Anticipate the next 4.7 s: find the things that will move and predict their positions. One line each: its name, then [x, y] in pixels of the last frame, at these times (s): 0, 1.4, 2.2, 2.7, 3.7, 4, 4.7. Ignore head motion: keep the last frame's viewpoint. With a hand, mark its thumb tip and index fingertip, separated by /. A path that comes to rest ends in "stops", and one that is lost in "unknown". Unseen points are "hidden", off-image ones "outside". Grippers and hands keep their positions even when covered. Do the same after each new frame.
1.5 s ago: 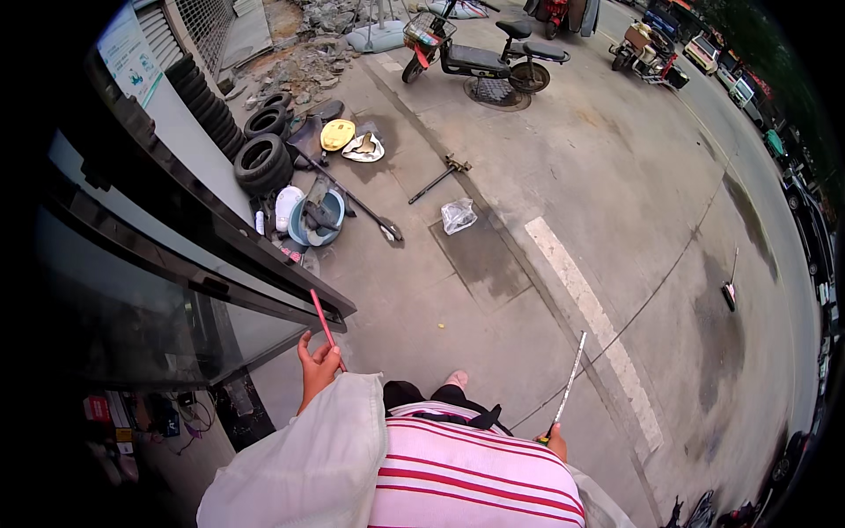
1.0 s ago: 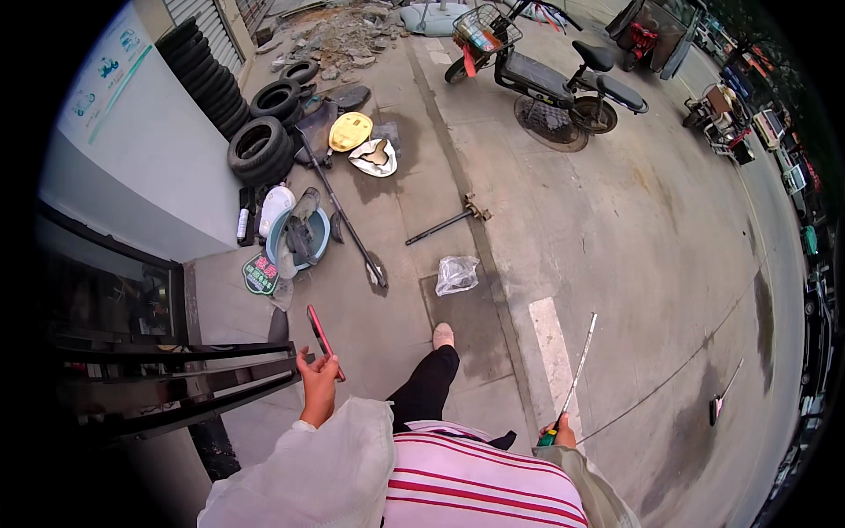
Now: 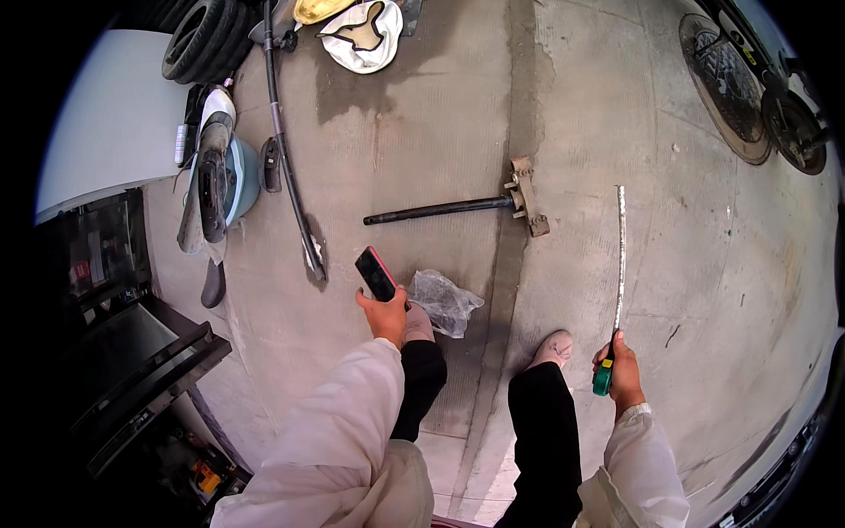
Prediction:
red-cased smartphone: [379, 279] [484, 267] stops
green tape measure: [603, 378] [572, 291] [545, 298] [541, 296] [540, 294] [541, 293] [543, 286]
left hand: [399, 288]/[360, 291] [499, 151]/[510, 139] [523, 164]/[511, 144] stops
right hand: [623, 330]/[604, 357] [563, 252]/[559, 281] [548, 258]/[534, 283] [551, 259]/[536, 280] [550, 262]/[540, 279] [549, 262]/[539, 279] [550, 254]/[542, 261]

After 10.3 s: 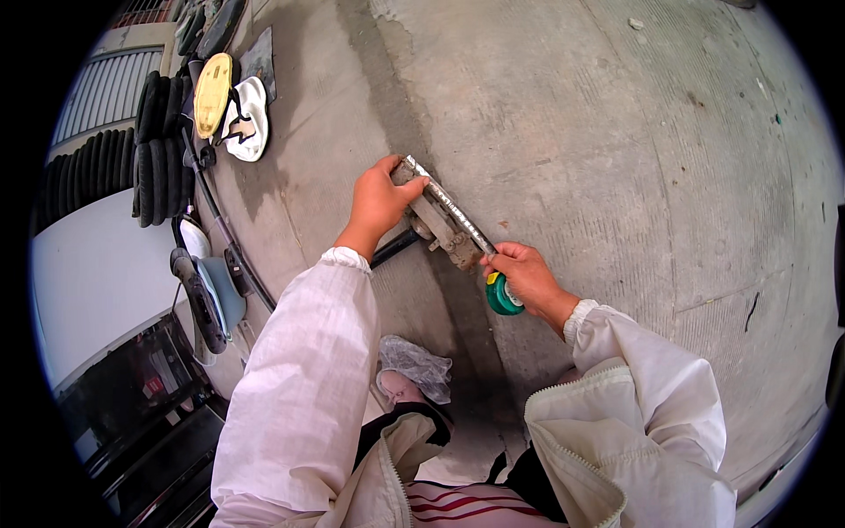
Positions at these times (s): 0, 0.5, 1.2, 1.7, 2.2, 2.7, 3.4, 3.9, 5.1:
green tape measure: [503, 294] [503, 294] [502, 294] [505, 294] [530, 309] [518, 395] [508, 389] stops
left hand: [424, 180]/[400, 161] [424, 180]/[400, 161] [424, 179]/[399, 161] [426, 179]/[402, 160] [289, 280]/[274, 258] [341, 462]/[325, 413] [326, 449]/[315, 404] stops
right hand: [488, 257]/[481, 262] [488, 257]/[481, 262] [488, 258]/[483, 263] [490, 257]/[484, 264] [516, 266]/[508, 272] [498, 361]/[490, 369] [492, 355]/[485, 361] [495, 354]/[489, 360] [491, 358]/[482, 364]

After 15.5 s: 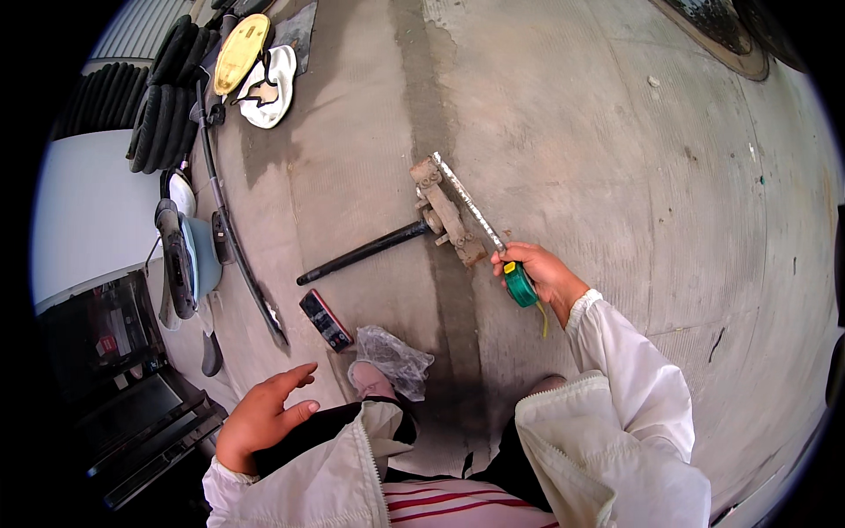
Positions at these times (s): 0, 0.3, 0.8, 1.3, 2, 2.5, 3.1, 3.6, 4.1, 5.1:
green tape measure: [519, 284] [509, 289] [501, 291] stops

